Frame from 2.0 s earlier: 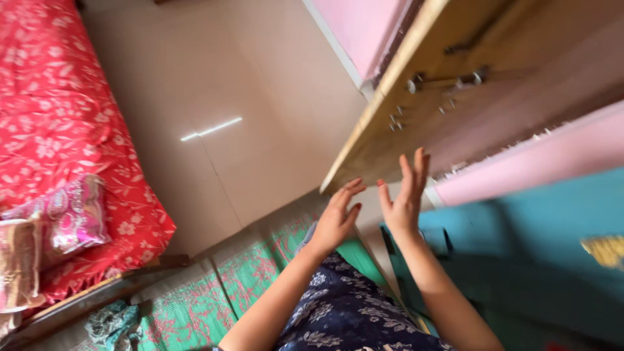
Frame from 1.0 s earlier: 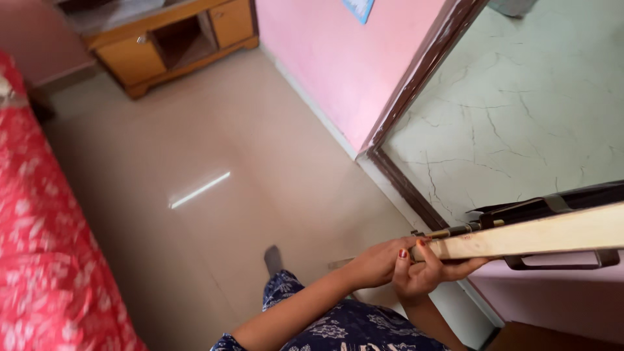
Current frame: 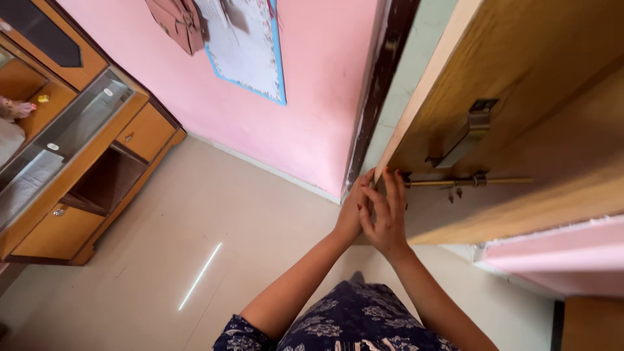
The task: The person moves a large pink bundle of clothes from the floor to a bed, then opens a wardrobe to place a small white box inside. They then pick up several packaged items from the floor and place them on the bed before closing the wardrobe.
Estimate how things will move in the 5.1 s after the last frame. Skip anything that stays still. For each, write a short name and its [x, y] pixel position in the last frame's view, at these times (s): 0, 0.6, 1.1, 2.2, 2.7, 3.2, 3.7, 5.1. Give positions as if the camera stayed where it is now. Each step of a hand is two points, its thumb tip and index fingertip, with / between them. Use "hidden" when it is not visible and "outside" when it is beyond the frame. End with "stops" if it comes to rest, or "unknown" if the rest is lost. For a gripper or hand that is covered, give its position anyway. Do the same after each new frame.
wooden door: [507, 137] [504, 77] [493, 62] outside stops
brass sliding door bolt: [463, 181] [463, 181] [452, 82] [430, 66] [417, 58] hidden hidden hidden
left hand: [378, 193]/[375, 169] [396, 129]/[391, 112] [397, 94]/[399, 80] [399, 87]/[403, 67] [418, 138]/[425, 138] [470, 287]/[472, 295] outside outside
right hand: [362, 204]/[366, 186] [384, 120]/[393, 100] [410, 96]/[426, 78] [412, 84]/[435, 68] [433, 160]/[453, 158] outside outside outside

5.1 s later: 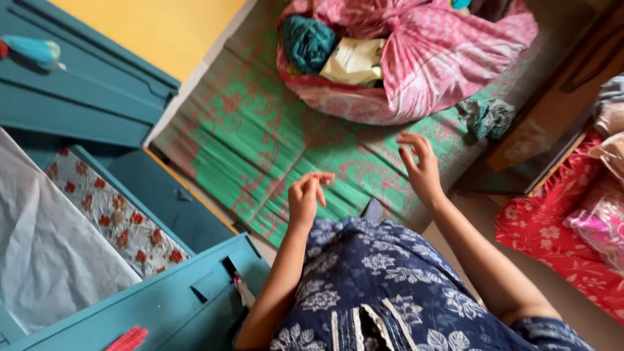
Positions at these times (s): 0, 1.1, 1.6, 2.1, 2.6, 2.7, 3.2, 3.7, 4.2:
large pink cloth bundle: [405, 54] [405, 54] [405, 54] [405, 54] [361, 90] [360, 89] [357, 87] [355, 84] [355, 77]
left hand: [313, 181]/[329, 183] outside outside [379, 9]/[380, 9] [375, 35]/[378, 38] [371, 38]/[373, 41] [384, 23]/[384, 23] [393, 24]/[395, 23] [396, 20]/[397, 17]
right hand: [401, 154]/[400, 145] [376, 5]/outside [391, 3]/[390, 6] [401, 31]/[401, 36] [390, 36]/[395, 38] [388, 38]/[392, 40] [385, 43]/[387, 44] [388, 37]/[392, 42] [392, 29]/[397, 31]

